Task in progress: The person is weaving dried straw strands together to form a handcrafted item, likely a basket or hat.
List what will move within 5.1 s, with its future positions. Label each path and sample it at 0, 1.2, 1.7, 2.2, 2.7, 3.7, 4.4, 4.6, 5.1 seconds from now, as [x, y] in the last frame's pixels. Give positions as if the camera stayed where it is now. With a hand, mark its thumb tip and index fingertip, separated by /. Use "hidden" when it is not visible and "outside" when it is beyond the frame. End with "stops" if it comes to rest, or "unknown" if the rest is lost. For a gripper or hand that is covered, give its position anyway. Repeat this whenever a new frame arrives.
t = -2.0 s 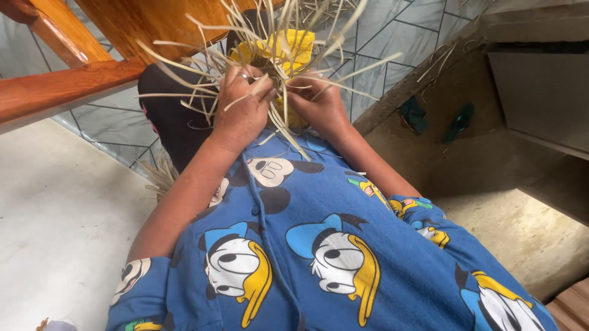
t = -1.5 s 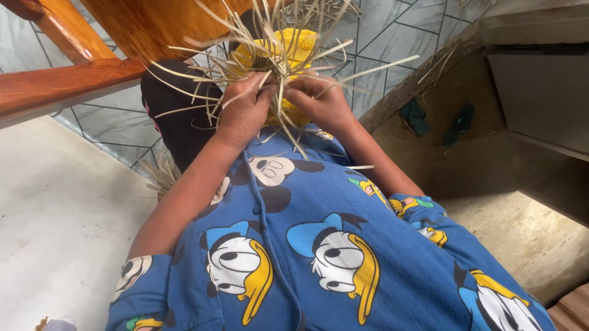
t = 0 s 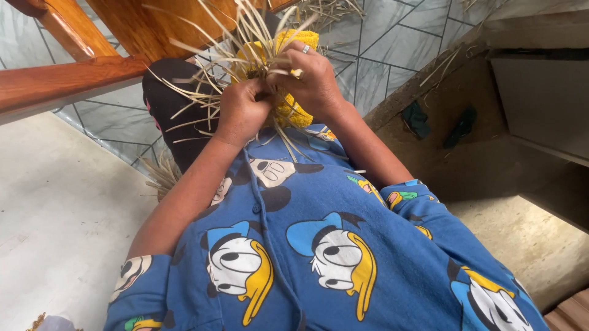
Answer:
woven straw piece with loose strands: [264, 71] [264, 80] [266, 79] [268, 79] [265, 82] [255, 65] [255, 65] [251, 63] [270, 70]
left hand: [274, 96]/[273, 100] [276, 95]/[275, 94] [273, 94]/[273, 97] [270, 99]/[273, 102] [274, 98]/[274, 95] [264, 81]/[240, 58] [269, 76]/[266, 68] [264, 75]/[258, 61] [280, 93]/[275, 79]
right hand: [272, 76]/[277, 74] [271, 83]/[270, 87] [275, 90]/[274, 83] [270, 90]/[275, 87] [290, 106]/[288, 100] [279, 103]/[275, 102] [277, 95]/[276, 95] [275, 72]/[273, 69] [281, 72]/[287, 65]

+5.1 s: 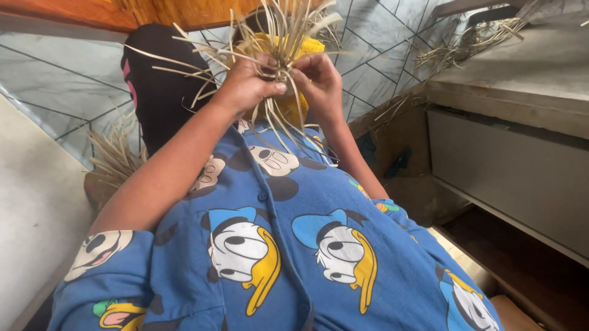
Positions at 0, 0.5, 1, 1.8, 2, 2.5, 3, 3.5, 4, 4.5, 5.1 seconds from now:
woven straw piece with loose strands: [281, 68] [279, 61] [277, 56] [276, 61] [277, 63] [280, 70] [282, 75] [279, 79] [276, 75] [273, 67] [280, 65]
left hand: [284, 92]/[283, 78] [285, 69]/[280, 64] [276, 64]/[282, 61] [277, 77]/[287, 49] [276, 78]/[288, 48] [284, 83]/[290, 54] [281, 86]/[289, 56] [283, 98]/[288, 62] [279, 99]/[273, 70] [269, 91]/[271, 79] [259, 76]/[266, 81]
right hand: [292, 72]/[300, 67] [285, 64]/[296, 64] [288, 56]/[290, 57] [280, 76]/[281, 61] [283, 76]/[275, 67] [285, 101]/[280, 107] [318, 98]/[311, 93] [293, 81]/[294, 80] [284, 86]/[290, 82] [278, 77]/[278, 69] [284, 78]/[290, 80]

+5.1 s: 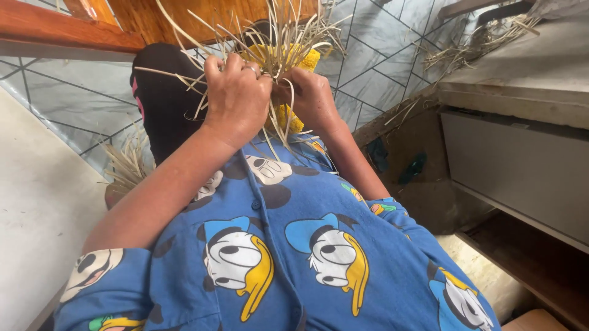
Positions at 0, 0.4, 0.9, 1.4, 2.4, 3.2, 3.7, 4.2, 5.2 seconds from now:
woven straw piece with loose strands: [271, 75] [265, 81] [268, 76] [264, 84] [272, 85] [270, 90] stops
left hand: [251, 87]/[259, 92] [246, 78]/[241, 76] [260, 76]/[262, 82] [210, 45]/[212, 53] [274, 92]/[267, 101] [271, 94]/[275, 97] [270, 99]/[270, 100] stops
right hand: [278, 87]/[283, 89] [276, 91]/[275, 94] [280, 86]/[284, 93] [276, 88]/[280, 93] [276, 89]/[283, 83] [277, 98]/[281, 115] [272, 103]/[276, 109] [289, 92]/[291, 86] [280, 105]/[280, 101]

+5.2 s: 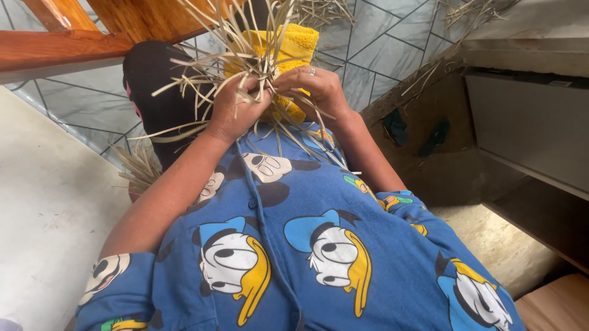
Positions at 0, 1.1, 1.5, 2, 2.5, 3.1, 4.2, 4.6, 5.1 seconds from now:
woven straw piece with loose strands: [263, 78] [252, 68] [249, 75] [254, 66] [252, 69] [256, 70] [259, 71] [252, 73] [243, 63]
left hand: [270, 89]/[268, 90] [260, 78]/[264, 73] [268, 86]/[258, 90] [260, 78]/[257, 87] [261, 81]/[263, 79] [264, 80]/[266, 77] [263, 76]/[264, 85] [268, 77]/[261, 71] [264, 73]/[252, 66]
right hand: [277, 94]/[277, 89] [267, 74]/[261, 62] [264, 68]/[261, 72] [273, 92]/[269, 90] [265, 64]/[264, 69] [269, 63]/[272, 63] [282, 94]/[277, 93] [258, 121]/[253, 115] [259, 77]/[256, 63]

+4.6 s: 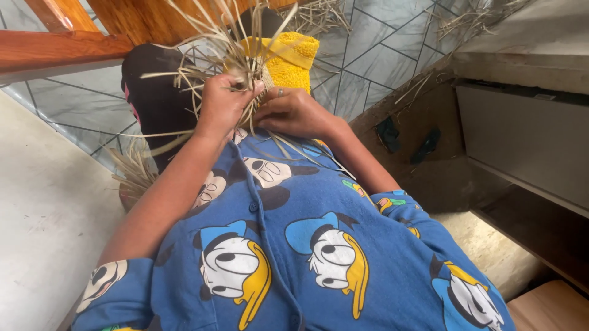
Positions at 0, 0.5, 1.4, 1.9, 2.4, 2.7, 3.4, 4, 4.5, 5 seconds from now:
woven straw piece with loose strands: [253, 77] [245, 68] [254, 50] [249, 45] [268, 63] [259, 80] [263, 78] stops
left hand: [269, 82]/[262, 76] [265, 78]/[253, 71] [260, 61]/[259, 58] [246, 63]/[256, 41] [275, 72]/[279, 56] [247, 99]/[259, 81] [233, 122]/[275, 127] [268, 80]/[261, 84] stops
right hand: [258, 125]/[254, 119] [261, 82]/[258, 68] [266, 65]/[260, 55] [260, 62]/[254, 55] [232, 131]/[233, 133] [219, 154]/[214, 156] [222, 141]/[219, 140] [216, 157]/[212, 153] [223, 151]/[219, 150] [293, 77]/[285, 70]

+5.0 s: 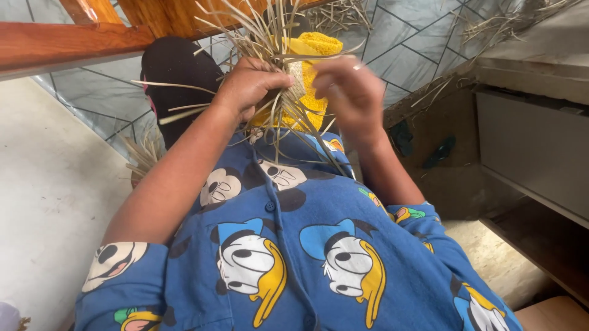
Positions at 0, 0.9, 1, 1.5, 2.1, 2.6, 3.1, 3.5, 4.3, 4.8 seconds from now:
right hand: [322, 81]/[314, 73] [264, 125]/[266, 130] [264, 125]/[265, 129] [263, 125]/[264, 129] [258, 128]/[258, 128] [256, 129]/[256, 130] [278, 107]/[280, 108] [269, 98]/[276, 106] [264, 116]/[264, 121] [261, 118]/[263, 122]

